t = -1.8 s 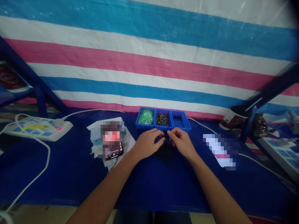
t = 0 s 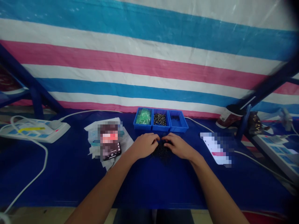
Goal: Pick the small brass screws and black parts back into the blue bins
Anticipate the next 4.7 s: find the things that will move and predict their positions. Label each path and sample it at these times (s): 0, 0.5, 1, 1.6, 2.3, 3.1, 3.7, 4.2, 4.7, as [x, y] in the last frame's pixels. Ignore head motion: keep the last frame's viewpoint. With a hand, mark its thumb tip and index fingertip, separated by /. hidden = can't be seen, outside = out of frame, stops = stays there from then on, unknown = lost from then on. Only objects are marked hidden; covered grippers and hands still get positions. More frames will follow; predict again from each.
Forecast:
right hand: [166, 144]/[161, 142] [166, 144]/[164, 144] [167, 143]/[161, 142] [170, 139]/[164, 142] [172, 137]/[167, 135] [169, 135]/[168, 136] [175, 129]/[179, 124] [166, 142]/[161, 140] [166, 142]/[164, 142]

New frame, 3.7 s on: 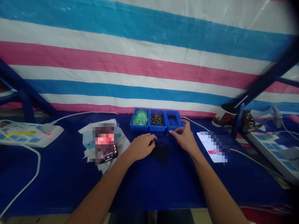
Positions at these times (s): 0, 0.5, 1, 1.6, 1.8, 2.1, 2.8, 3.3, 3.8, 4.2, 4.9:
small black part: hidden hidden hidden hidden hidden hidden hidden [160, 135] [159, 135] [161, 134] [168, 130]
left hand: [153, 143]/[157, 142] [152, 143]/[157, 141] [153, 143]/[157, 141] [153, 143]/[157, 141] [153, 143]/[157, 141] [152, 143]/[157, 141] [153, 143]/[157, 142] [160, 140]/[160, 139] [160, 140]/[161, 139] [160, 140]/[163, 135] [158, 135]/[158, 130]
right hand: [172, 130]/[175, 124] [163, 143]/[158, 142] [163, 143]/[161, 143] [164, 139]/[161, 140] [166, 136]/[160, 137] [167, 137]/[161, 136] [168, 137]/[167, 137] [162, 135]/[160, 134] [160, 137]/[161, 136] [162, 135]/[162, 133] [169, 128]/[170, 131]

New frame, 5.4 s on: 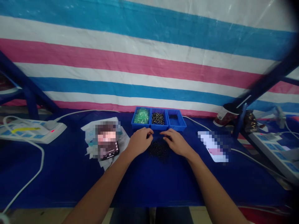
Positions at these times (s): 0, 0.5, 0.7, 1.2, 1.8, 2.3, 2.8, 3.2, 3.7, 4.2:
left hand: [151, 136]/[154, 134] [154, 140]/[157, 140] [154, 140]/[157, 140] [156, 137]/[159, 136] [161, 137]/[160, 140] [158, 133]/[159, 131] [155, 139]/[157, 141] stops
right hand: [165, 138]/[160, 135] [162, 140]/[160, 141] [164, 139]/[162, 140] [166, 133]/[161, 134] [161, 133]/[163, 137] [172, 127]/[174, 124] [162, 142]/[158, 141] [167, 141]/[160, 137] [168, 142]/[164, 140] [166, 139]/[165, 140]

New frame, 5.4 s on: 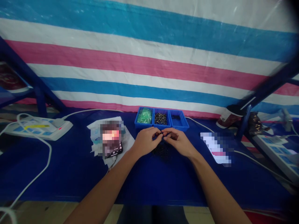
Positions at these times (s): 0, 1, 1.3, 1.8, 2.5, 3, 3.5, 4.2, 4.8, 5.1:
left hand: [161, 135]/[161, 137] [155, 133]/[157, 134] [153, 136]/[157, 136] [159, 133]/[158, 137] [162, 133]/[162, 138] [162, 132]/[164, 132] [160, 136]/[160, 135] [163, 136]/[163, 138] [165, 137]/[164, 143] [164, 135]/[164, 140]
right hand: [165, 139]/[162, 133] [173, 132]/[172, 131] [173, 136]/[171, 135] [169, 134]/[167, 135] [167, 131]/[166, 136] [179, 124]/[181, 121] [174, 142]/[173, 138] [167, 137]/[168, 136] [165, 139]/[166, 136] [167, 136]/[166, 140]

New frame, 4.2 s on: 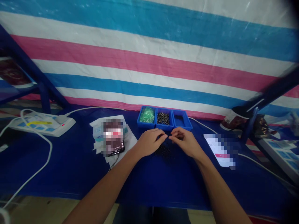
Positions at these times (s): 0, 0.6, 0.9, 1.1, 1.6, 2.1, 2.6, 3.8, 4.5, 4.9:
left hand: [166, 136]/[166, 138] [168, 137]/[167, 143] [167, 136]/[167, 140] [167, 133]/[168, 137] [160, 130]/[161, 133] [161, 132]/[163, 133] [164, 132]/[164, 136] [165, 132]/[167, 131] [157, 142]/[159, 143] [156, 142]/[158, 143]
right hand: [170, 138]/[171, 136] [168, 139]/[169, 137] [170, 137]/[169, 140] [174, 132]/[173, 136] [178, 141]/[173, 139] [170, 144]/[170, 143] [168, 136]/[167, 137] [181, 125]/[184, 123] [164, 143]/[161, 142] [164, 142]/[161, 142]

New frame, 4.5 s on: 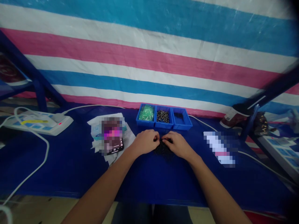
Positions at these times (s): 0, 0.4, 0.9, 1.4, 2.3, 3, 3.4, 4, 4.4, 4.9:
small black part: hidden hidden hidden hidden hidden [164, 130] [165, 131] [174, 125] [176, 126] hidden
left hand: [157, 141]/[158, 141] [156, 140]/[158, 141] [156, 140]/[158, 140] [157, 139]/[159, 139] [155, 141]/[156, 140] [162, 131]/[162, 132] [164, 131]/[163, 133] [160, 127]/[159, 129] [150, 137]/[154, 137] [155, 140]/[156, 142]
right hand: [164, 141]/[161, 140] [164, 140]/[161, 140] [165, 140]/[162, 141] [164, 139]/[162, 138] [177, 126]/[183, 117] [166, 131]/[164, 136] [166, 130]/[166, 137] [175, 124]/[175, 127] [175, 125]/[176, 127] [167, 133]/[165, 133]

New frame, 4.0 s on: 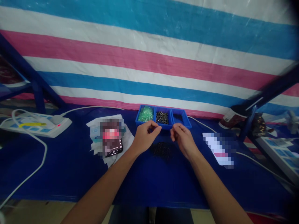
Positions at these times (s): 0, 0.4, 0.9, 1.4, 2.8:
left hand: [160, 128]/[159, 131] [149, 139]/[154, 138] [154, 142]/[155, 144] [164, 136]/[160, 141] [156, 143]/[153, 145]
right hand: [174, 125]/[175, 128] [175, 127]/[175, 128] [166, 135]/[164, 135] [163, 140]/[160, 138] [173, 128]/[173, 129]

